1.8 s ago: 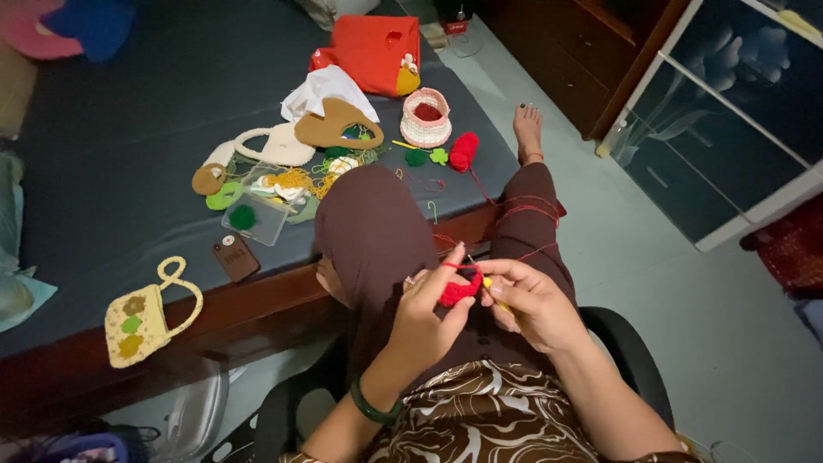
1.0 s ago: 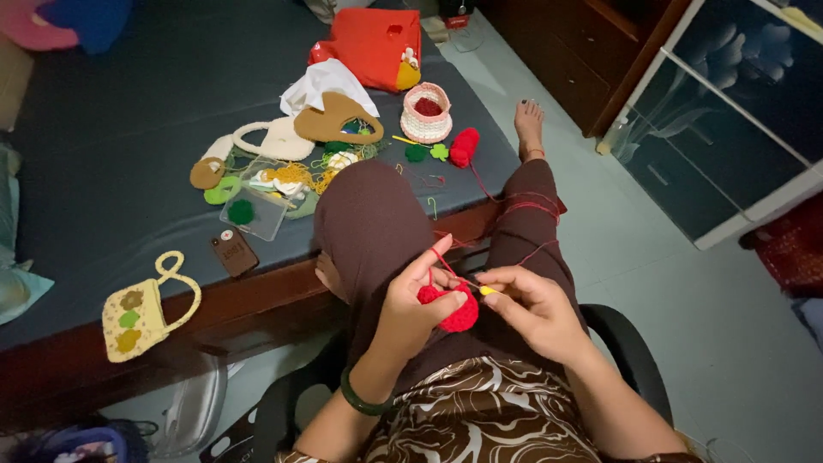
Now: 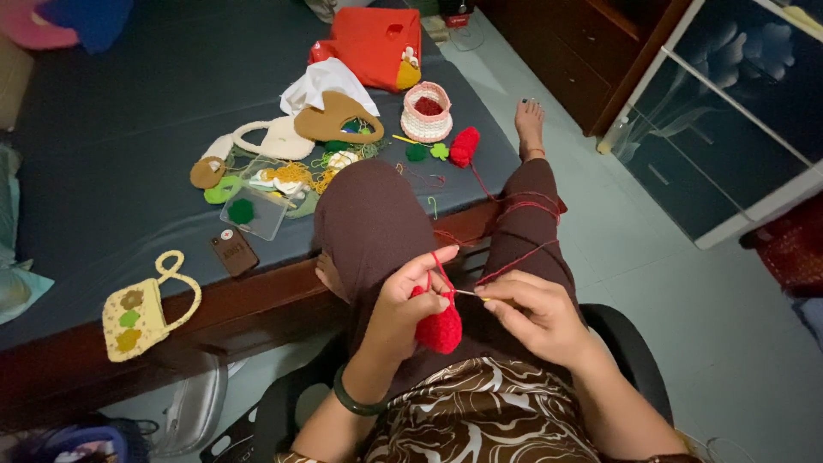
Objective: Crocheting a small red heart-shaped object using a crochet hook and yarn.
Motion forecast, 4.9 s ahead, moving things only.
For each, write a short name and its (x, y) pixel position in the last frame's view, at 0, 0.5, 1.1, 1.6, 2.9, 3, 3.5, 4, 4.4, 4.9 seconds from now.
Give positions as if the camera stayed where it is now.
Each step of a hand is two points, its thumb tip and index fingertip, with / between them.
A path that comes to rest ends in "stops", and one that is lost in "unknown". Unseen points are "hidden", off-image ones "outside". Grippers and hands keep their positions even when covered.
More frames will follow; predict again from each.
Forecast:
red crocheted heart piece: (440, 327) (447, 327) (455, 288) (451, 298) (453, 282) (450, 284) (454, 306) (445, 298) (447, 303) (450, 293)
yellow-handled crochet hook: (482, 297) (483, 306) (490, 284) (478, 292) (474, 277) (472, 280) (476, 295) (490, 303) (484, 303) (484, 287)
left hand: (450, 304)/(453, 252) (457, 313)/(465, 262) (463, 299)/(461, 245) (451, 306)/(453, 261) (465, 293)/(454, 247) (458, 296)/(448, 251) (447, 300)/(466, 264) (469, 310)/(474, 278) (464, 313)/(473, 279) (459, 301)/(453, 256)
right hand: (489, 302)/(480, 296) (489, 313)/(471, 292) (493, 289)/(478, 262) (513, 299)/(478, 290) (482, 293)/(472, 281) (492, 294)/(474, 283) (514, 306)/(485, 298) (501, 305)/(474, 296) (494, 306)/(468, 292) (484, 294)/(484, 273)

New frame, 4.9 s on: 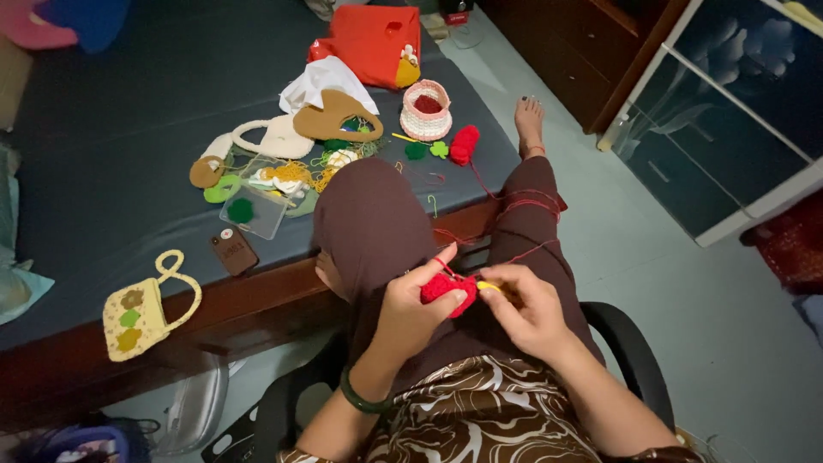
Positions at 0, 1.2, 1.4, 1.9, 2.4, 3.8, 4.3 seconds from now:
red crocheted heart piece: (450, 292) (440, 319) (436, 322) (449, 307) (452, 297) (432, 288) (444, 303)
yellow-handled crochet hook: (484, 286) (480, 298) (478, 301) (479, 303) (485, 293) (488, 290) (483, 303)
left hand: (459, 300)/(453, 255) (439, 318)/(465, 275) (438, 316)/(468, 275) (453, 315)/(468, 267) (457, 300)/(462, 255) (446, 294)/(447, 245) (457, 313)/(467, 276)
right hand: (484, 293)/(484, 272) (490, 305)/(480, 303) (491, 306)/(482, 305) (487, 306)/(461, 292) (494, 300)/(476, 286) (494, 300)/(464, 286) (492, 308)/(465, 291)

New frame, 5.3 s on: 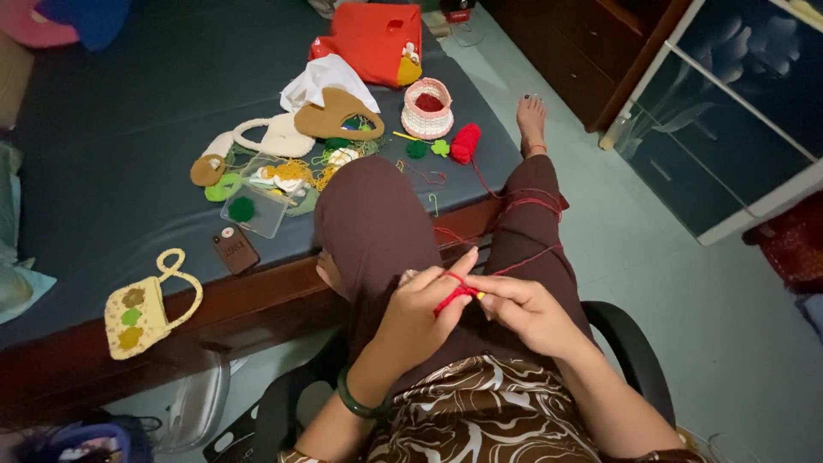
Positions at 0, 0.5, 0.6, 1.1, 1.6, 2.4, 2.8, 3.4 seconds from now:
red crocheted heart piece: (454, 298) (457, 287) (461, 291) (460, 293) (456, 301) (449, 310) (444, 317) (452, 315)
yellow-handled crochet hook: (480, 296) (493, 295) (496, 294) (491, 296) (480, 292) (487, 291) (485, 297) (484, 307)
left hand: (464, 299)/(475, 268) (448, 296)/(443, 295) (440, 301)/(425, 308) (490, 319)/(461, 245) (474, 298)/(437, 239) (456, 308)/(442, 247) (447, 314)/(445, 256) (451, 315)/(463, 255)
right hand: (487, 300)/(466, 281) (501, 301)/(476, 282) (503, 304)/(480, 284) (503, 302)/(476, 280) (492, 303)/(471, 277) (495, 298)/(489, 295) (497, 303)/(489, 303) (493, 310)/(465, 295)

